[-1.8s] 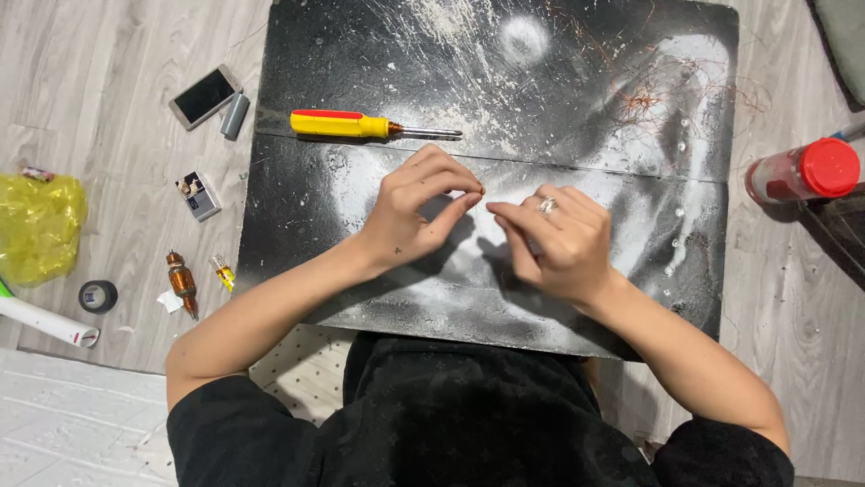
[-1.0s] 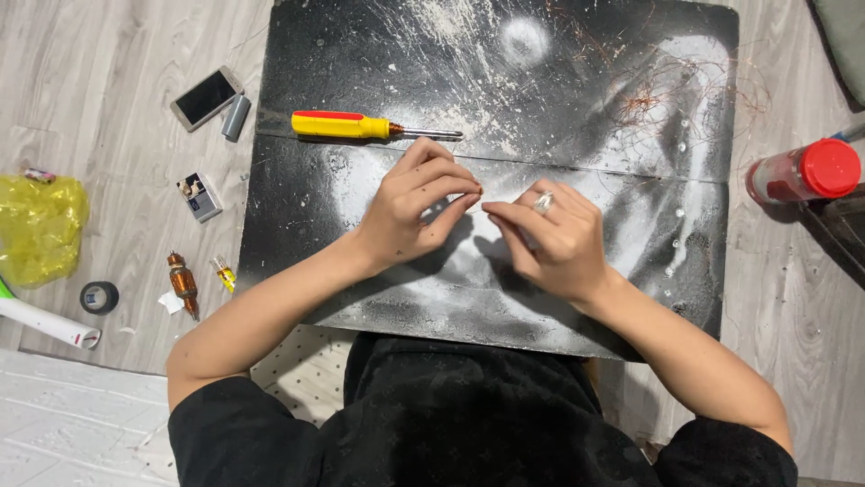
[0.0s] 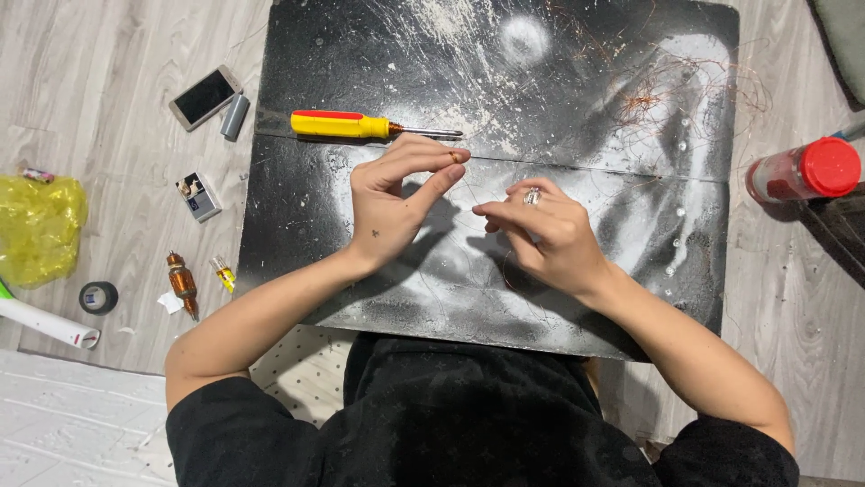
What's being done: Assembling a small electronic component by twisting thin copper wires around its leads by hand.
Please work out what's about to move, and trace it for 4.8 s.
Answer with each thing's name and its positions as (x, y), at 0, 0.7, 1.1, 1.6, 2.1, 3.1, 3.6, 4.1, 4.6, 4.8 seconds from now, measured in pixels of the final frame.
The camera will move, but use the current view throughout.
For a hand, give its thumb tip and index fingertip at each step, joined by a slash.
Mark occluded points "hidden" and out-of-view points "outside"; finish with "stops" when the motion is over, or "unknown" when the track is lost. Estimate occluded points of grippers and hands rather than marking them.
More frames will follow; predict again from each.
small copper wire coil component: (461, 158) (490, 235) (490, 212) (432, 134) (483, 256) (490, 247) (478, 188) (492, 251) (475, 182) (472, 177)
left hand: (462, 168)/(462, 163) (494, 240)/(493, 236) (492, 215)/(495, 209) (429, 140)/(432, 141) (486, 257)/(484, 259) (493, 251)/(490, 252) (477, 196)/(480, 196) (494, 251)/(495, 252) (478, 190)/(477, 185) (471, 181)/(474, 180)
right hand: (498, 210)/(482, 212) (518, 188)/(508, 187) (490, 220)/(481, 221) (511, 220)/(499, 215) (542, 167)/(526, 162) (539, 178)/(518, 179) (493, 232)/(470, 233) (535, 186)/(516, 185) (492, 221)/(476, 216) (491, 227)/(483, 223)

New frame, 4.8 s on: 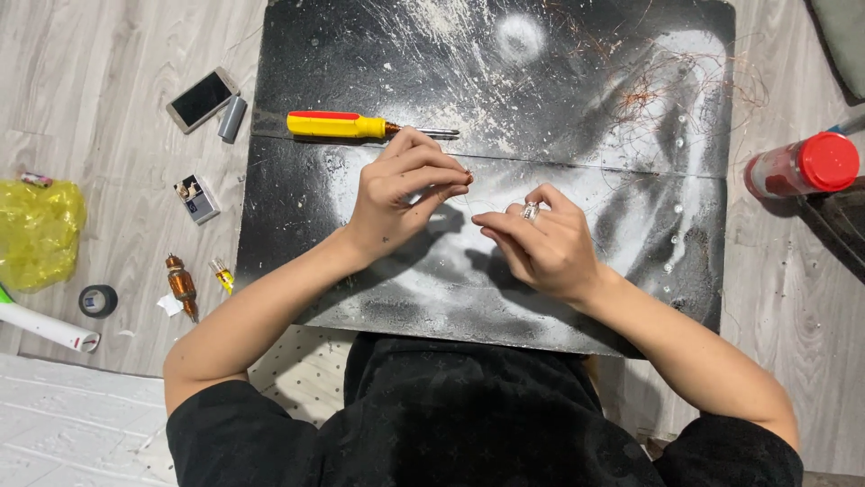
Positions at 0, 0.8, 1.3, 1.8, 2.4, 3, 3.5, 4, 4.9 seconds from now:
small copper wire coil component: (469, 176) (479, 191) (486, 214) (485, 227) (482, 199) (472, 182) (485, 215) (460, 192) (471, 193)
left hand: (468, 180)/(470, 180) (478, 199)/(479, 198) (485, 221)/(488, 220) (487, 232)/(485, 229) (480, 204)/(478, 204) (473, 193)/(473, 189) (486, 223)/(487, 220) (456, 189)/(461, 195) (472, 197)/(472, 200)
right hand: (489, 227)/(480, 222) (490, 226)/(490, 230) (505, 207)/(506, 218) (515, 194)/(505, 196) (507, 197)/(501, 201) (503, 213)/(489, 221) (505, 201)/(494, 208) (500, 199)/(499, 174) (505, 202)/(502, 199)

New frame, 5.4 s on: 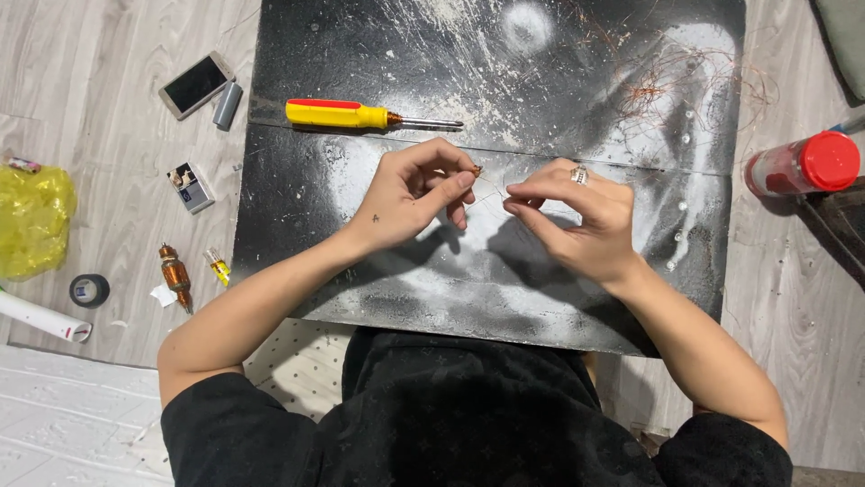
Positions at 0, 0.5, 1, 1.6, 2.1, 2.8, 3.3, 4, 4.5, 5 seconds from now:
small copper wire coil component: (476, 170) (484, 215) (482, 204) (488, 214) (490, 218) (487, 219) (510, 216) (606, 148) (565, 187) (553, 203)
left hand: (467, 177)/(475, 176) (479, 215)/(484, 220) (478, 202)/(481, 210) (485, 215)/(489, 215) (483, 227)/(488, 220) (484, 226)/(490, 220) (481, 198)/(479, 195) (484, 230)/(480, 192) (481, 205)/(493, 171) (479, 199)/(479, 179)
right hand: (505, 199)/(505, 194) (522, 181)/(518, 189) (496, 227)/(500, 233) (497, 214)/(492, 212) (500, 213)/(500, 215) (492, 214)/(490, 220) (509, 207)/(513, 209) (608, 153)/(606, 148) (567, 189)/(563, 186) (553, 201)/(554, 197)

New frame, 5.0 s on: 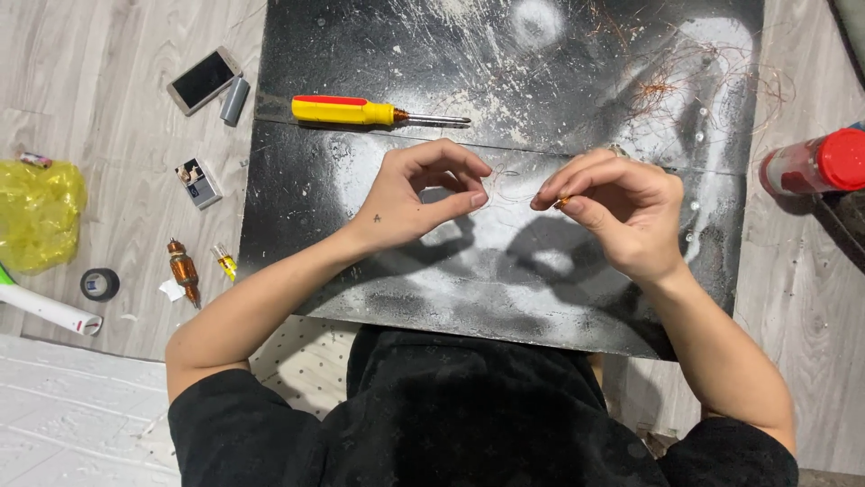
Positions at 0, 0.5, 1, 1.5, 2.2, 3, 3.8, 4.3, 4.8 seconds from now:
small copper wire coil component: (561, 203) (567, 209) (559, 215) (539, 213) (499, 219) (497, 195) (488, 191) (492, 197) (453, 139)
left hand: (485, 198)/(486, 177) (476, 182)/(482, 163) (480, 181)/(483, 176) (488, 196)/(490, 202) (491, 200)/(492, 197) (492, 203)/(484, 176) (483, 185)/(492, 187) (482, 193)/(486, 195) (445, 135)/(445, 136)
right hand: (561, 201)/(562, 196) (563, 210)/(566, 208) (556, 216)/(558, 213) (534, 214)/(537, 210) (495, 216)/(498, 216) (503, 191)/(503, 192) (518, 195)/(512, 197) (516, 183)/(508, 187) (548, 166)/(533, 191)

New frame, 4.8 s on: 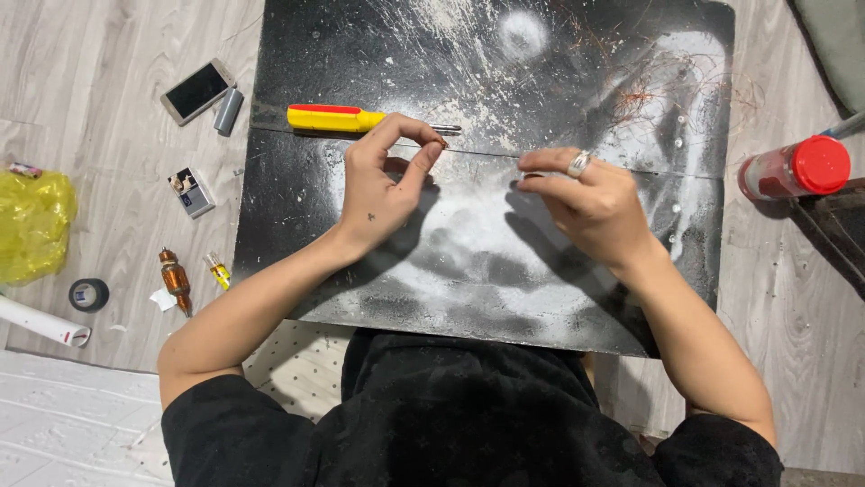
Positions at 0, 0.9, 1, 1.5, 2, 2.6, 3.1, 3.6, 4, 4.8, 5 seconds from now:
small copper wire coil component: (445, 145) (432, 137) (440, 142) (476, 181) (492, 203) (499, 221) (493, 214) (491, 214) (495, 214) (570, 216) (593, 201)
left hand: (438, 141)/(437, 141) (423, 130)/(425, 133) (432, 138)/(434, 140) (472, 178)/(475, 177) (487, 204)/(490, 200) (496, 219)/(497, 217) (492, 214)/(492, 209) (490, 215)/(490, 209) (490, 217)/(488, 210) (432, 133)/(438, 150) (463, 187)/(487, 147)
right hand: (536, 169)/(522, 194) (568, 145)/(556, 161) (572, 146)/(553, 165) (544, 166)/(528, 184) (516, 193)/(506, 215) (507, 213)/(518, 200) (493, 212)/(512, 187) (492, 234)/(504, 163) (495, 218)/(496, 212) (571, 218)/(574, 212) (590, 206)/(589, 202)

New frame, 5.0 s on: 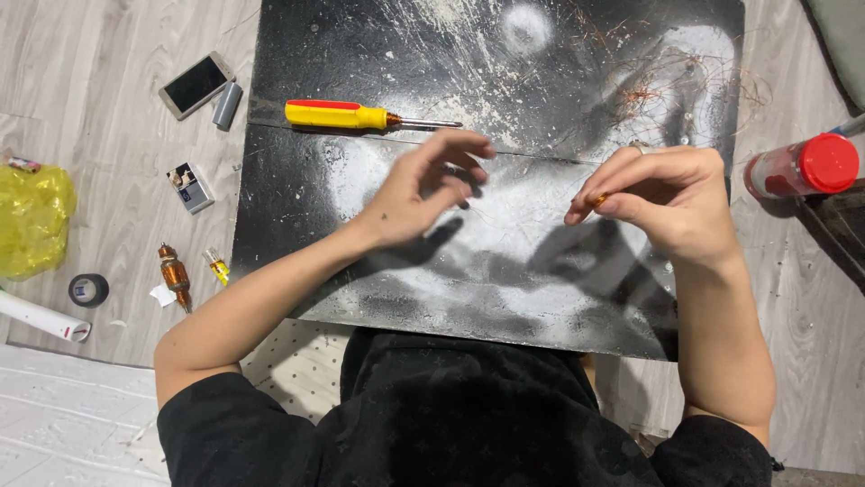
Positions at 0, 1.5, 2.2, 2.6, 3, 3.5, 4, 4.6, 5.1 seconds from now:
small copper wire coil component: (599, 202) (812, 83) hidden hidden hidden hidden (758, 167) (546, 202) (561, 137)
left hand: (465, 185)/(490, 145) (445, 159)/(456, 135) (385, 153)/(397, 179) (417, 159)/(403, 185) (416, 190)/(433, 105) (414, 178)/(438, 103) (412, 176)/(438, 99) (420, 133)/(350, 11) (455, 202)/(439, 75)
right hand: (596, 206)/(594, 203) (804, 94)/(799, 84) outside outside outside outside/(861, 104) (771, 144)/(749, 166) (555, 203)/(554, 198) (569, 139)/(568, 133)

